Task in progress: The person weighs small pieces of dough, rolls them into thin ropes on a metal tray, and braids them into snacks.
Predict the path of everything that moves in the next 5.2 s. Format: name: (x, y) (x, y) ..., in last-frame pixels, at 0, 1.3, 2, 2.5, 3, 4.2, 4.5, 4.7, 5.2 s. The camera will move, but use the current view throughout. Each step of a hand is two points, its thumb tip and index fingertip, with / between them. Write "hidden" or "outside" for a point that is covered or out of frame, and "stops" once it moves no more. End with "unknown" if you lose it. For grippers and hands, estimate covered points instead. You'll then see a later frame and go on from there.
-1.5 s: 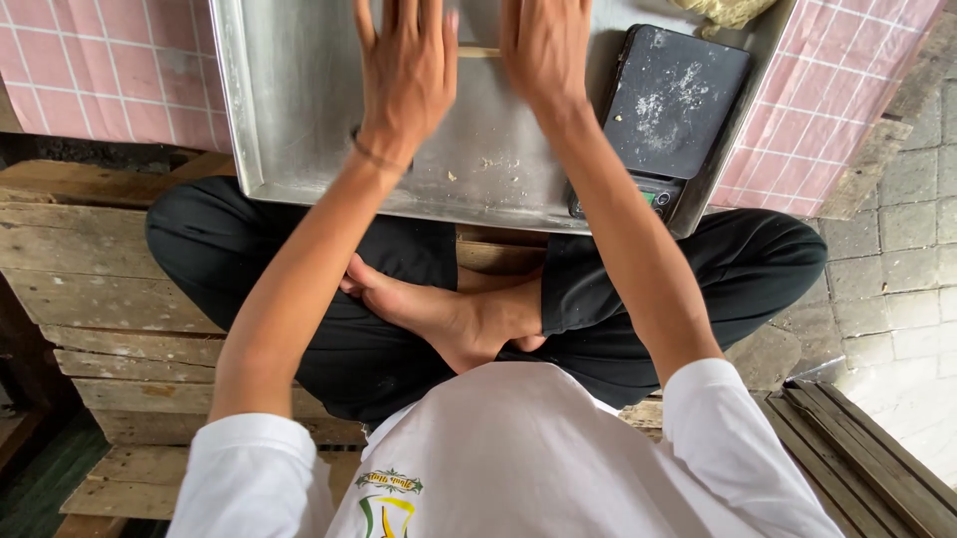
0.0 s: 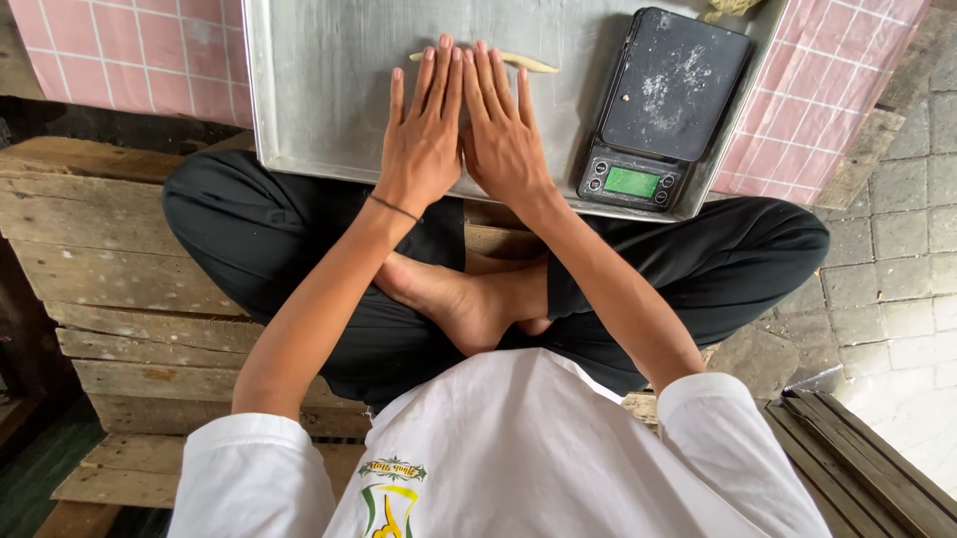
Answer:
pale dough rope: (483, 57) (478, 55) (477, 52) (482, 74) (480, 83) (483, 67) (482, 87) (482, 83) (477, 78)
left hand: (453, 119)/(458, 55) (444, 92)/(441, 30) (440, 96)/(431, 34) (503, 130)/(508, 73) (505, 128)/(503, 77) (526, 110)/(535, 57) (504, 144)/(522, 90) (507, 127)/(531, 76) (507, 122)/(529, 72)
right hand: (468, 119)/(466, 57) (446, 86)/(453, 27) (450, 97)/(473, 34) (510, 136)/(534, 78) (512, 131)/(538, 75) (530, 111)/(556, 50) (526, 162)/(552, 99) (525, 145)/(535, 83) (522, 127)/(541, 72)

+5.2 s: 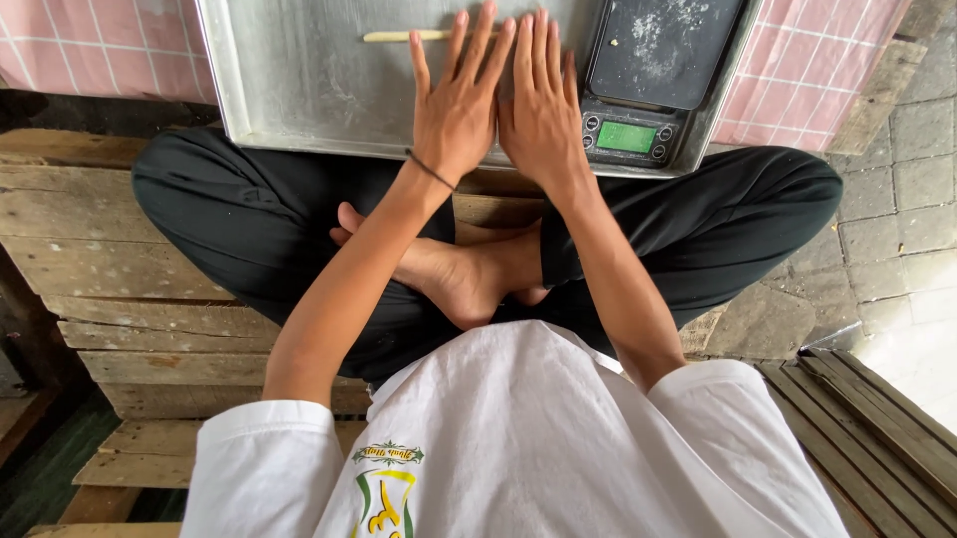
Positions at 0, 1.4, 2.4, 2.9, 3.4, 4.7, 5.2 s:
pale dough rope: (456, 34) (453, 28) (452, 62) (450, 54) (452, 52) (472, 100) (539, 262)
left hand: (493, 81)/(511, 23) (398, 61)/(374, 3) (438, 121)/(413, 63) (438, 110)/(408, 52) (438, 103)/(400, 42) (462, 104)/(481, 71) (537, 296)/(579, 277)
right hand: (508, 86)/(524, 23) (410, 71)/(406, 3) (481, 118)/(513, 57) (484, 106)/(522, 44) (484, 100)/(530, 38) (525, 171)/(529, 129) (550, 239)/(532, 199)

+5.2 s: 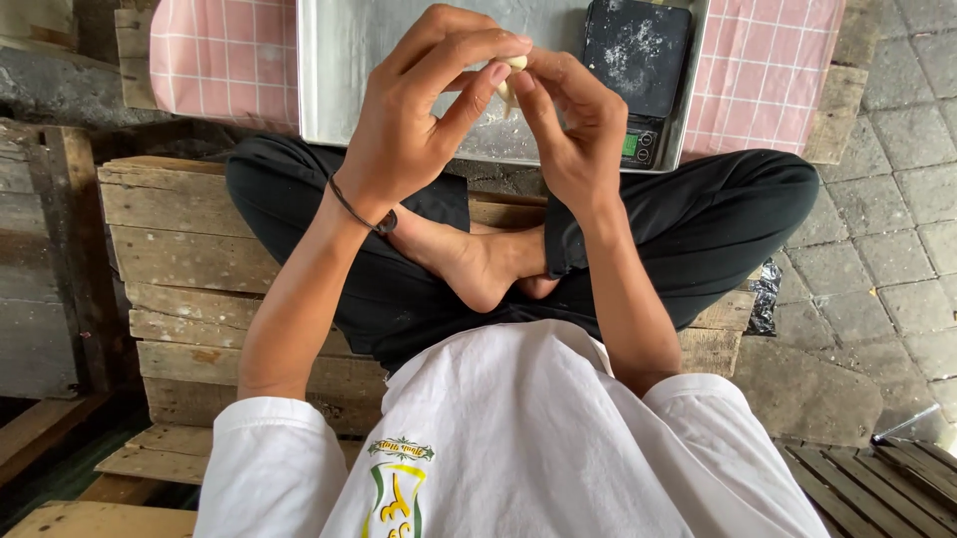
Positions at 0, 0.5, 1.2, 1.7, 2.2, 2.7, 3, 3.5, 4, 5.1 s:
pale dough rope: (508, 78) (526, 81) (534, 66) (532, 68) (527, 64) (524, 71) (522, 77) (516, 68) (514, 58) (509, 49)
left hand: (501, 71)/(527, 49) (525, 71)/(549, 46) (541, 74)/(557, 45) (534, 67)/(548, 51) (534, 62)/(541, 42) (529, 47)/(532, 28) (528, 45)/(533, 30) (512, 24)/(514, 18) (515, 19)/(509, 19) (479, 2)/(478, 3)
right hand: (520, 79)/(507, 55) (535, 91)/(548, 75) (543, 84)/(547, 68) (540, 80)/(543, 71) (524, 84)/(535, 72) (523, 82)/(534, 72) (524, 86)/(526, 70) (509, 83)/(530, 66) (524, 78)/(532, 64) (528, 81)/(532, 76)

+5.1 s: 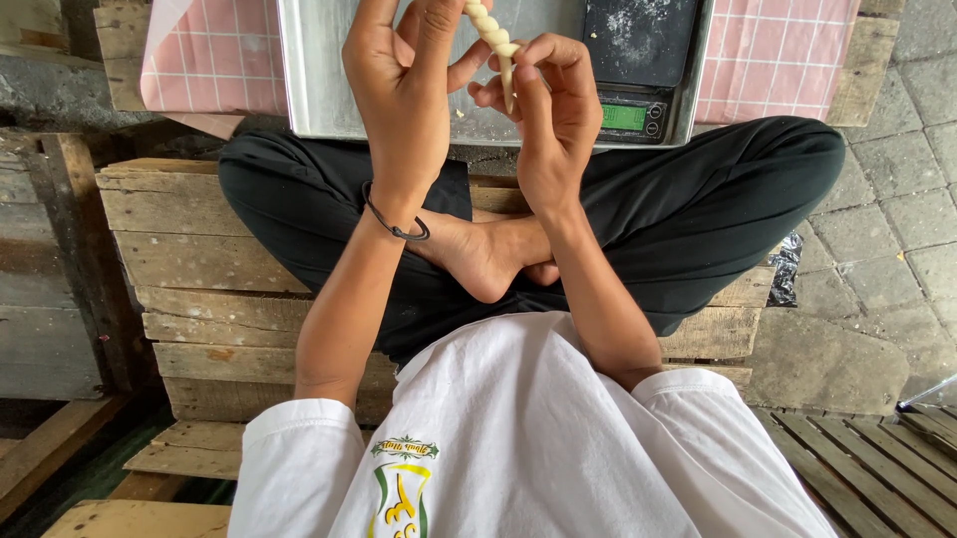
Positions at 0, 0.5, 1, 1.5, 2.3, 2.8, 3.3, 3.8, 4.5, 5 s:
pale dough rope: (495, 36) (492, 29) (491, 42) (502, 42) (547, 63) (550, 55) (536, 40) (529, 36) (512, 38) (505, 38)
left hand: outside outside (463, 1)/(455, 22) outside (498, 17)/outside (516, 19)/outside (505, 1)/outside outside outside outside
right hand: (518, 69)/(523, 63) (509, 71)/(518, 52) (516, 80)/(517, 68) (521, 95)/(517, 95) (582, 86)/(573, 76) (580, 78)/(598, 70) (526, 96)/(550, 50) (509, 95)/(514, 65) (510, 104)/(523, 78) (541, 99)/(534, 67)

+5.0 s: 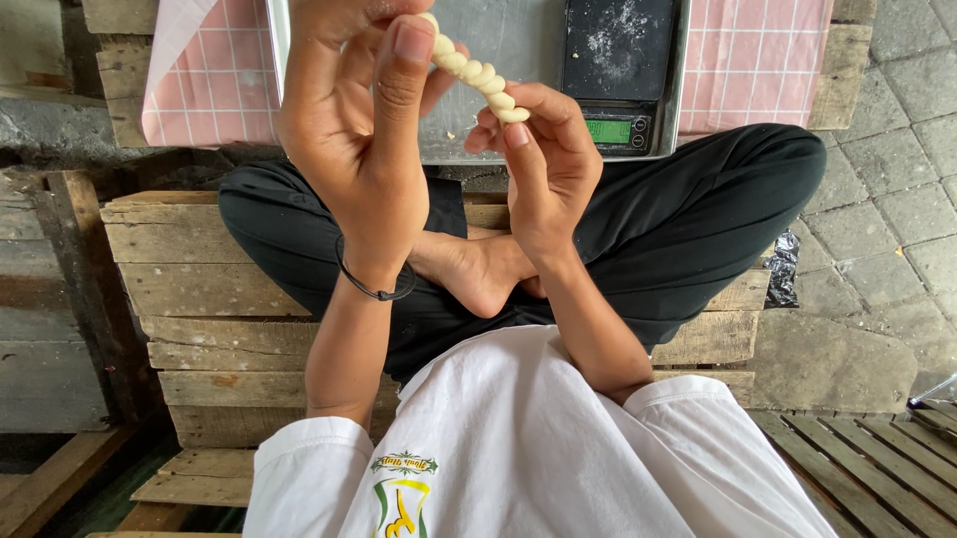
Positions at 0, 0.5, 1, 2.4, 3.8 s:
pale dough rope: (474, 73) (450, 98) (450, 110) (444, 95) (461, 119)
left hand: (410, 28)/(418, 27) (393, 42)/(393, 35) (400, 58)/(408, 45) (384, 44)/(380, 40) (397, 70)/(391, 56)
right hand: (515, 124)/(508, 96) (493, 148)/(487, 132) (506, 148)/(494, 143) (487, 154)/(477, 135) (535, 145)/(552, 122)

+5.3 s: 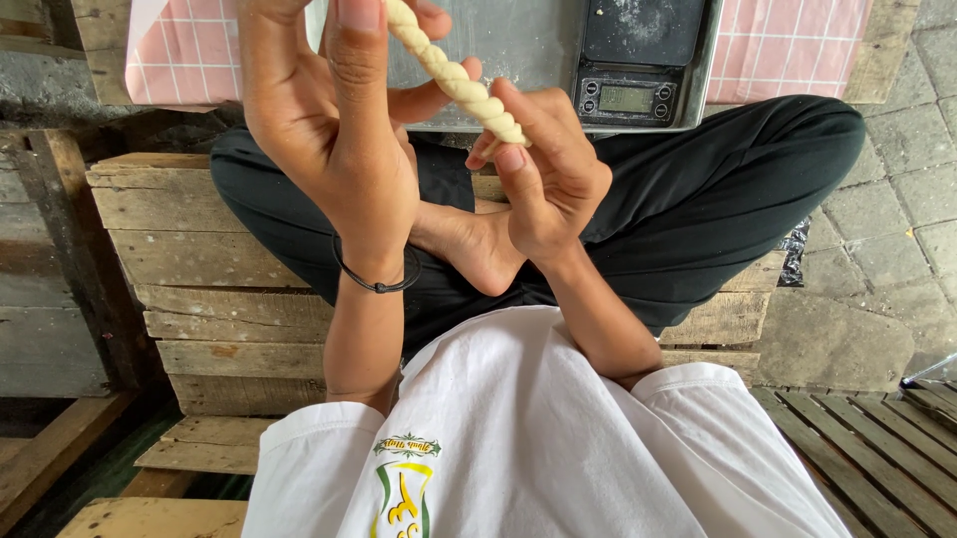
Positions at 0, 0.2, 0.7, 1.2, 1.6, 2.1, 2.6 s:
pale dough rope: (452, 78) (455, 77) (442, 89) (442, 94) (439, 95) (452, 87) outside
left hand: outside (357, 1)/outside outside (349, 9)/outside (347, 13)/outside (378, 19)/outside outside
right hand: (508, 148)/(508, 87) (515, 150)/(534, 127) (516, 157)/(526, 139) (531, 149)/(533, 143) (531, 139)/(530, 131) (531, 105)/(525, 86) outside

